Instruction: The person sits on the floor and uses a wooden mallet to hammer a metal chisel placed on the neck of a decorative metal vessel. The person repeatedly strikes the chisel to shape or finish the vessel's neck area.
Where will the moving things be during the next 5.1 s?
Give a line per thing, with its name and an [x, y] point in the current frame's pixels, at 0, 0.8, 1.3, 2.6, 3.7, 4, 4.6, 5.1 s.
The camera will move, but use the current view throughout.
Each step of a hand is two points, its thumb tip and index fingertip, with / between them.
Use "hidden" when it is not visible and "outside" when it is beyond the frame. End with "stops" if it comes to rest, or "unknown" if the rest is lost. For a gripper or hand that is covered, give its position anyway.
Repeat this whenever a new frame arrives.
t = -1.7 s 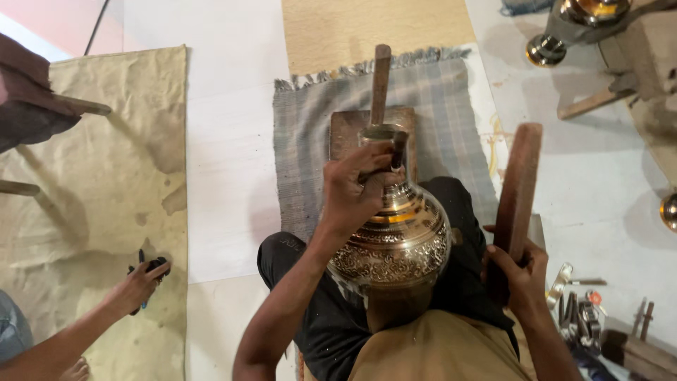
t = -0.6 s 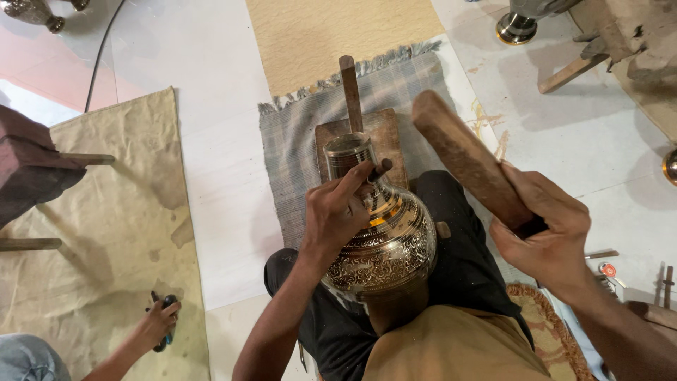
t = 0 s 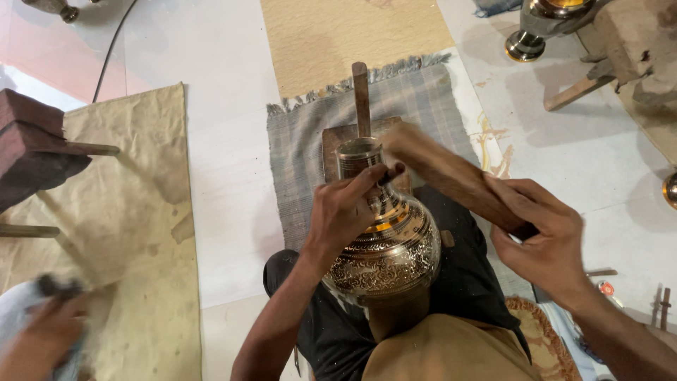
large engraved metal vase: [381, 241] [375, 244] [373, 246] [367, 253] [380, 250] stops
wooden bar mallet: [461, 182] [467, 182] [458, 189] [452, 188] [442, 176] [442, 174] [433, 182] [428, 172]
small metal chisel: [388, 177] [388, 182] [379, 184] [363, 188] [359, 188] [359, 189] [356, 199] [358, 198]
left hand: [363, 186]/[382, 167] [364, 192]/[381, 173] [358, 191]/[381, 174] [358, 188]/[364, 175] [354, 187]/[362, 185] [345, 187]/[362, 180] [351, 186]/[366, 186] [346, 184]/[354, 194]
right hand: [500, 226]/[494, 176] [497, 220]/[492, 169] [496, 225]/[478, 180] [507, 215]/[473, 176] [521, 198]/[465, 167] [511, 191]/[459, 157] [514, 189]/[451, 172] [481, 198]/[432, 146]

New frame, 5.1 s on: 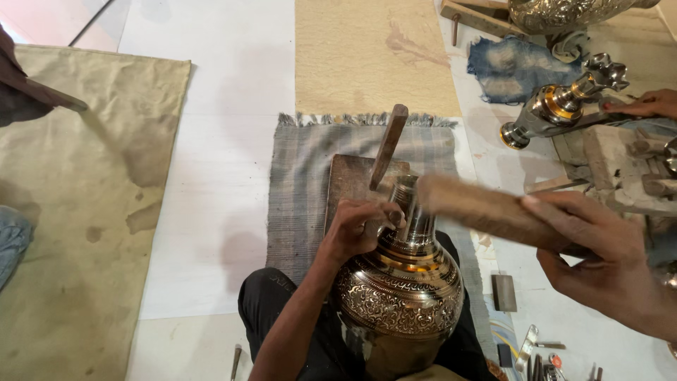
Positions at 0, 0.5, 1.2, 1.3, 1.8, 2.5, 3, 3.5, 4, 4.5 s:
large engraved metal vase: [401, 282] [399, 283] [379, 275] [380, 272] [385, 278] [383, 272] [378, 275] [360, 273] [367, 273] [434, 255]
wooden bar mallet: [504, 216] [481, 210] [481, 318] [484, 326] [459, 334] [457, 321] [450, 307] [431, 294] [451, 286] [475, 255]
small metal chisel: [389, 223] [385, 225] [312, 213] [330, 204] [323, 229] [326, 229] [305, 248] [212, 342] [349, 227] [447, 217]
left hand: [379, 207]/[389, 219] [386, 207]/[394, 214] [318, 217]/[332, 228] [329, 210]/[338, 214] [341, 232]/[332, 227] [340, 234]/[335, 229] [322, 250]/[315, 256] [241, 330]/[222, 336] [365, 246]/[365, 233] [422, 231]/[446, 210]
right hand: [544, 251]/[526, 195] [559, 254]/[514, 203] [470, 343]/[455, 320] [474, 363]/[450, 335] [440, 369]/[433, 354] [438, 353]/[431, 340] [432, 325]/[426, 318] [422, 303]/[414, 309] [442, 307]/[441, 292] [479, 294]/[493, 258]

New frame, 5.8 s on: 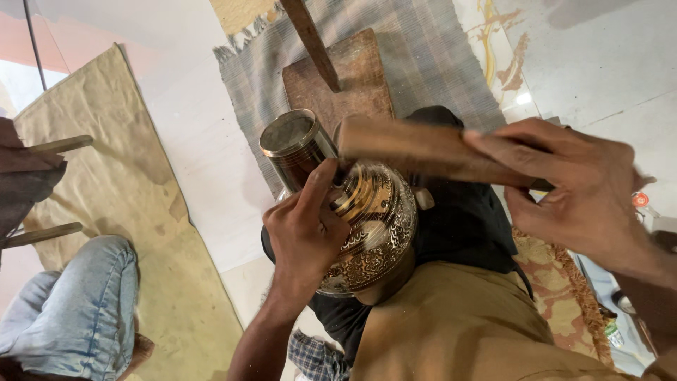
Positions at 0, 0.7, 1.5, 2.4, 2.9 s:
large engraved metal vase: [347, 214] [341, 220] [335, 233] stops
wooden bar mallet: [444, 152] [439, 164] [433, 173] [451, 168] [442, 183]
small metal chisel: [341, 173] [335, 177] [338, 186] [332, 187] [339, 190]
left hand: [316, 205]/[329, 159] [317, 211]/[329, 162] [319, 220]/[328, 173] [324, 214]/[319, 180] [329, 205]/[329, 178]
right hand: [511, 177]/[479, 141] [507, 197]/[471, 146] [485, 209]/[453, 152] [510, 207]/[480, 157] [495, 214]/[461, 169]

